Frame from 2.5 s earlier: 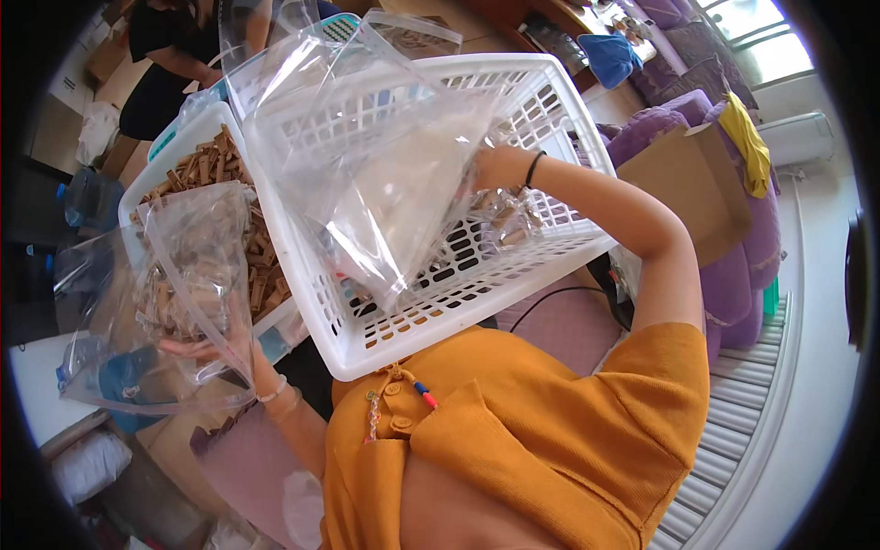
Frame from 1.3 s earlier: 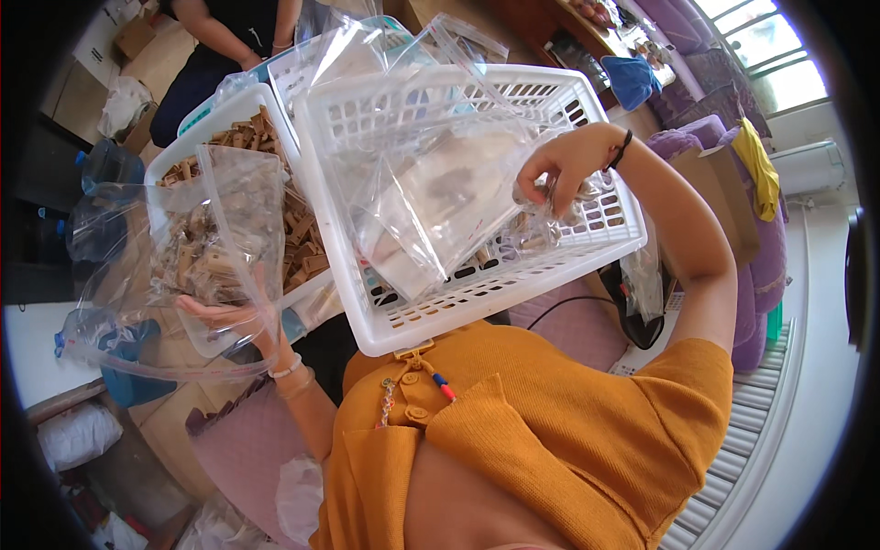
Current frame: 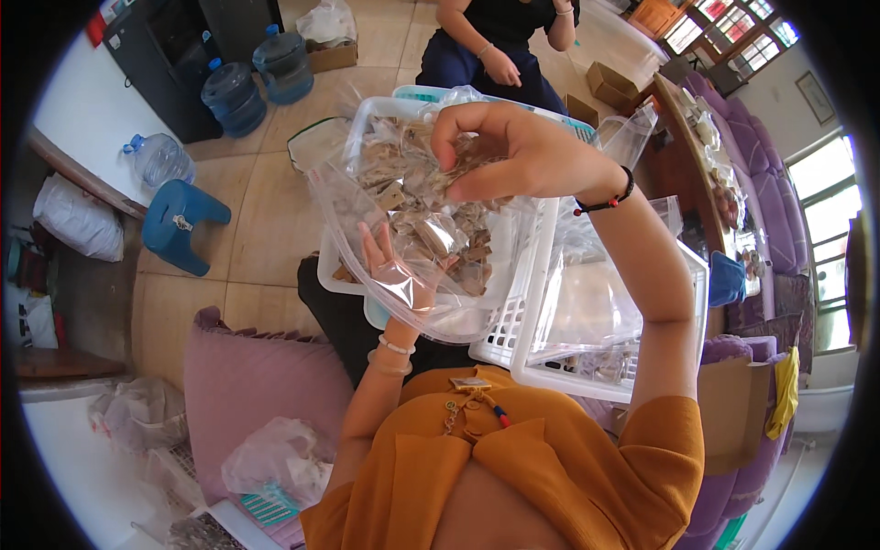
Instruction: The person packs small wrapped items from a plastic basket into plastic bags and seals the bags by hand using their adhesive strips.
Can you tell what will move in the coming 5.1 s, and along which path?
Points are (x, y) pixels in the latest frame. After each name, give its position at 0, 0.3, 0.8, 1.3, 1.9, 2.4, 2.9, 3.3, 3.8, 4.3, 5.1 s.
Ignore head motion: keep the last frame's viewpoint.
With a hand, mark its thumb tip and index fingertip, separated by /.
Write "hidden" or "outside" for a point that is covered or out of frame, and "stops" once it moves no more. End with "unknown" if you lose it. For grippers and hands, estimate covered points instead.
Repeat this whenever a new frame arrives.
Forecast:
large clear zip bag of wrapped items: (419, 234) (413, 231) (393, 238) (404, 229) (404, 228) (407, 206) (385, 200) (420, 205) (405, 213) (405, 208) (402, 220)
stack of empty clear plastic bags: (591, 296) (591, 296) (591, 296) (591, 296) (591, 296) (591, 296) (553, 295) (554, 300) (571, 312) stops
handful of small wrapped brown items: (465, 162) (470, 165) (460, 187) (465, 204) hidden hidden hidden hidden hidden hidden hidden
handful of small wrapped brown items: hidden hidden hidden hidden hidden hidden hidden (596, 356) (656, 349) (689, 297) (421, 147)
left hand: (456, 260)/(382, 223) (460, 256)/(387, 220) (456, 263)/(376, 225) (453, 257)/(385, 221) (439, 254)/(387, 245) (438, 245)/(374, 221) (378, 220)/(347, 216) (426, 247)/(395, 198) (430, 247)/(364, 234) (434, 247)/(361, 222) (455, 247)/(369, 213)
right hand: (457, 197)/(453, 172) (461, 203)/(457, 181) (461, 217)/(440, 205) (465, 218)/(448, 208) (418, 225)/(418, 186) (633, 310)/(640, 306) (593, 350)/(604, 307) (598, 363)/(599, 335) (651, 356)/(643, 341) (675, 314)/(668, 288) (387, 159)/(420, 153)

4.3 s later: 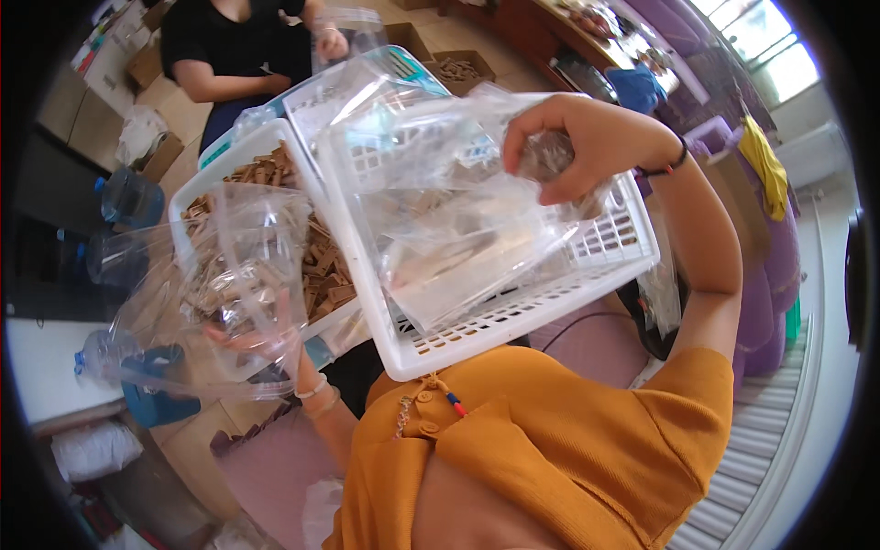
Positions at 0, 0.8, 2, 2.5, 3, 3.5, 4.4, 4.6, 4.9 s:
handful of small wrapped brown items: (553, 162) (159, 272) (134, 228) (127, 218) (134, 201) (137, 215) (141, 256) (144, 274) (168, 280)
left hand: (283, 288)/(209, 325) (294, 279)/(211, 311) (319, 335)/(188, 378) (192, 331)/(165, 330) outside (116, 360)/(97, 353) (147, 308)/(133, 295) (154, 365)/(132, 323) (149, 354)/(144, 355)
right hand: (544, 196)/(515, 170) (144, 310)/(170, 267) (143, 270)/(121, 234) (132, 272)/(114, 228) (135, 250)/(118, 211) (140, 260)/(119, 224) (137, 280)/(122, 257) (144, 299)/(133, 278) (161, 296)/(158, 267)

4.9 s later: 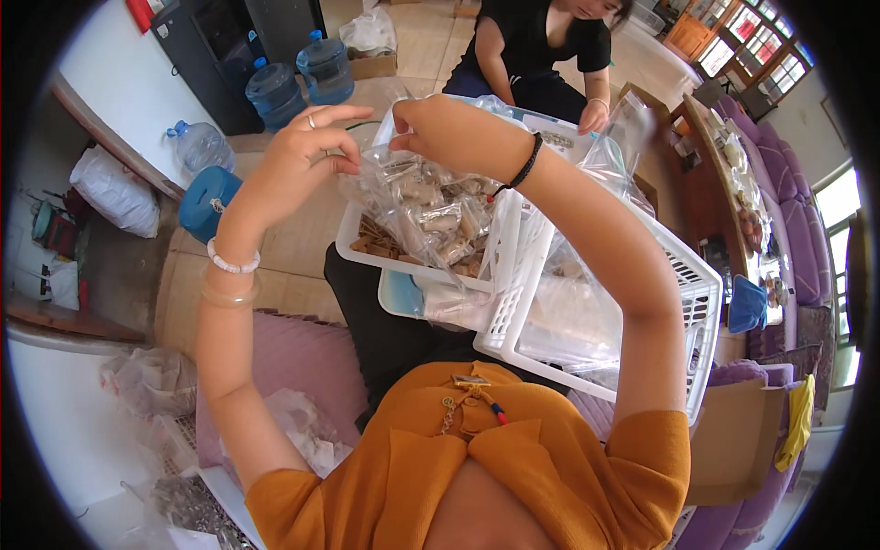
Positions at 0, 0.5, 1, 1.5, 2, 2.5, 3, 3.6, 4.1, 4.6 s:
stack of empty clear plastic bags: (577, 309) (577, 309) (577, 309) (548, 324) (588, 280) (604, 294) (604, 294) (604, 294) (604, 294) (590, 294)
handful of small wrapped brown items: hidden hidden hidden hidden (538, 333) (538, 333) (538, 333) (530, 333) (518, 341) (565, 351)
left hand: (347, 167)/(346, 163) (331, 143)/(336, 139) (316, 173)/(296, 144) (381, 330)/(377, 325) (598, 364)/(626, 351) (542, 389)/(557, 364) (507, 363)/(523, 349) (495, 368)/(500, 352) (511, 379)/(514, 364) (525, 395)/(527, 377)
right hand: (394, 147)/(407, 129) (370, 133)/(399, 118) (673, 341)/(682, 350) (593, 354)/(592, 322) (641, 279)/(638, 272) (553, 365)/(542, 313) (560, 353)/(549, 320) (532, 354)/(540, 314) (522, 361)/(513, 339) (579, 363)/(567, 345)

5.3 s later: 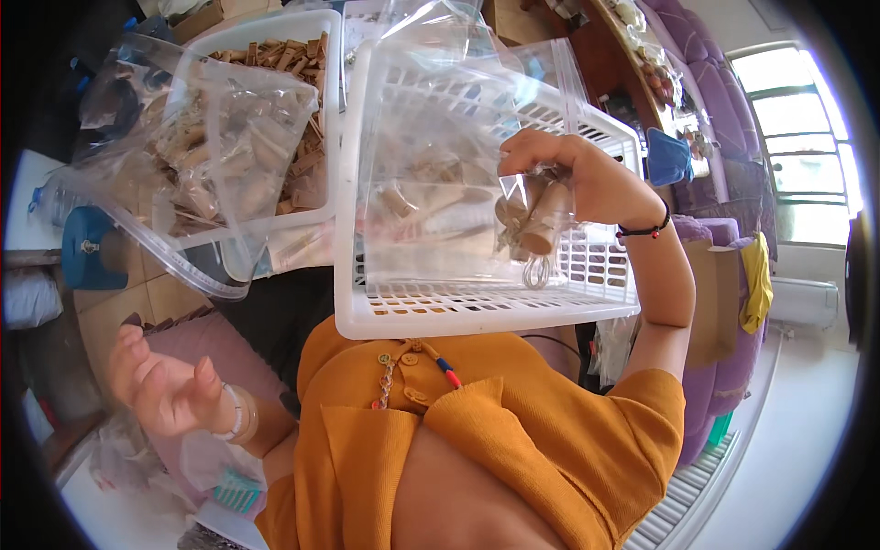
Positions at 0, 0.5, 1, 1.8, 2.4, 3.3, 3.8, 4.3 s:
large clear zip bag of wrapped items: (213, 158) (212, 148) (186, 154) (198, 148) (190, 156) (206, 160) (214, 152) (221, 147)
handful of small wrapped brown items: (532, 213) (196, 22) (104, 134) (139, 130) (142, 123) hidden hidden hidden
left hand: (196, 363)/(153, 369) (192, 248)/(175, 228) (168, 249)/(157, 281) (167, 275)/(150, 293) (167, 278)/(147, 294) (171, 271)/(151, 284) unknown
right hand: (542, 219)/(509, 174) (285, 35)/outside (131, 141)/(120, 109) (153, 114)/(197, 77) (137, 121)/(177, 94) (126, 81)/(122, 50) (578, 250)/(575, 228) (547, 286)/(531, 269)

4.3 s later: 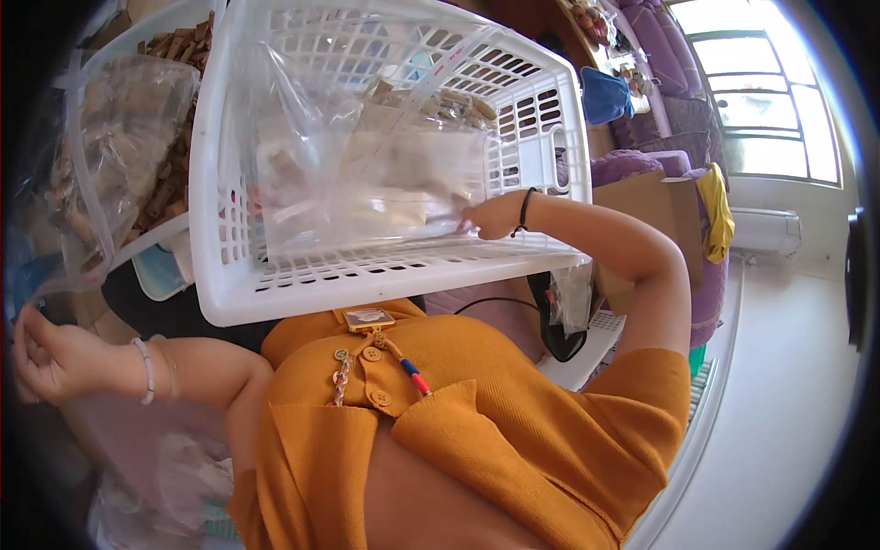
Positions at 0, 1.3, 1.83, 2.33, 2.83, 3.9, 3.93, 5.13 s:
large clear zip bag of wrapped items: (110, 165) (94, 166) (90, 171) (79, 178) (53, 187) (54, 211) (54, 210) (29, 262)
stack of empty clear plastic bags: (371, 190) (340, 176) stops
handful of small wrapped brown items: (433, 113) (397, 113) (405, 113) (487, 98) outside hidden hidden hidden
right hand: (486, 240)/(466, 224) (403, 150)/(402, 98) (420, 141)/(405, 105) (481, 114)/(475, 69) outside unknown

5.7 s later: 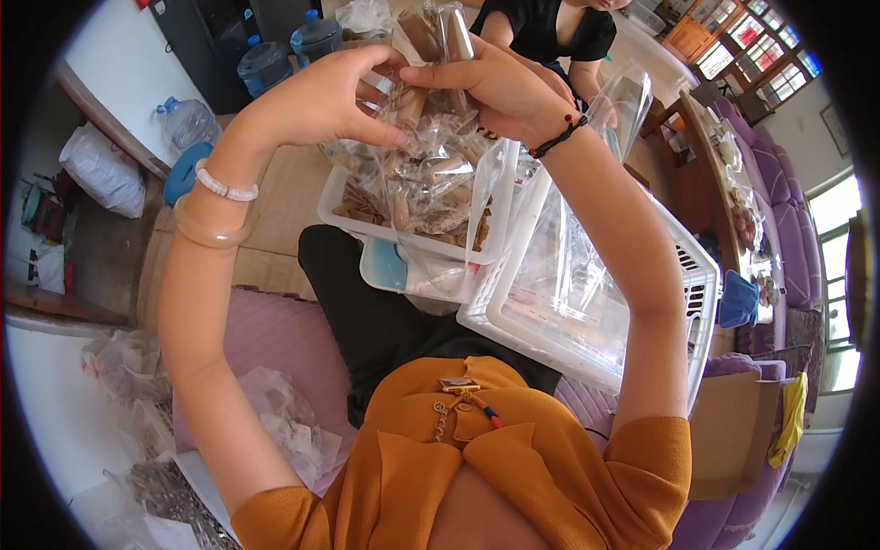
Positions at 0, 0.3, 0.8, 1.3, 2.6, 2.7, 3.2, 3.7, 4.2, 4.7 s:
handful of small wrapped brown items: (440, 48) (443, 48) (449, 47) (456, 49) (477, 55) (468, 42) (492, 68) (441, 54) (428, 65) (407, 69)
left hand: (400, 142)/(406, 72) (403, 144)/(408, 71) (412, 146)/(417, 71) (417, 146)/(413, 76) (417, 98)/(409, 32) (434, 50)/outside (417, 56)/(414, 26) (401, 85)/(417, 42) (374, 108)/(381, 57) (313, 117)/(332, 112)

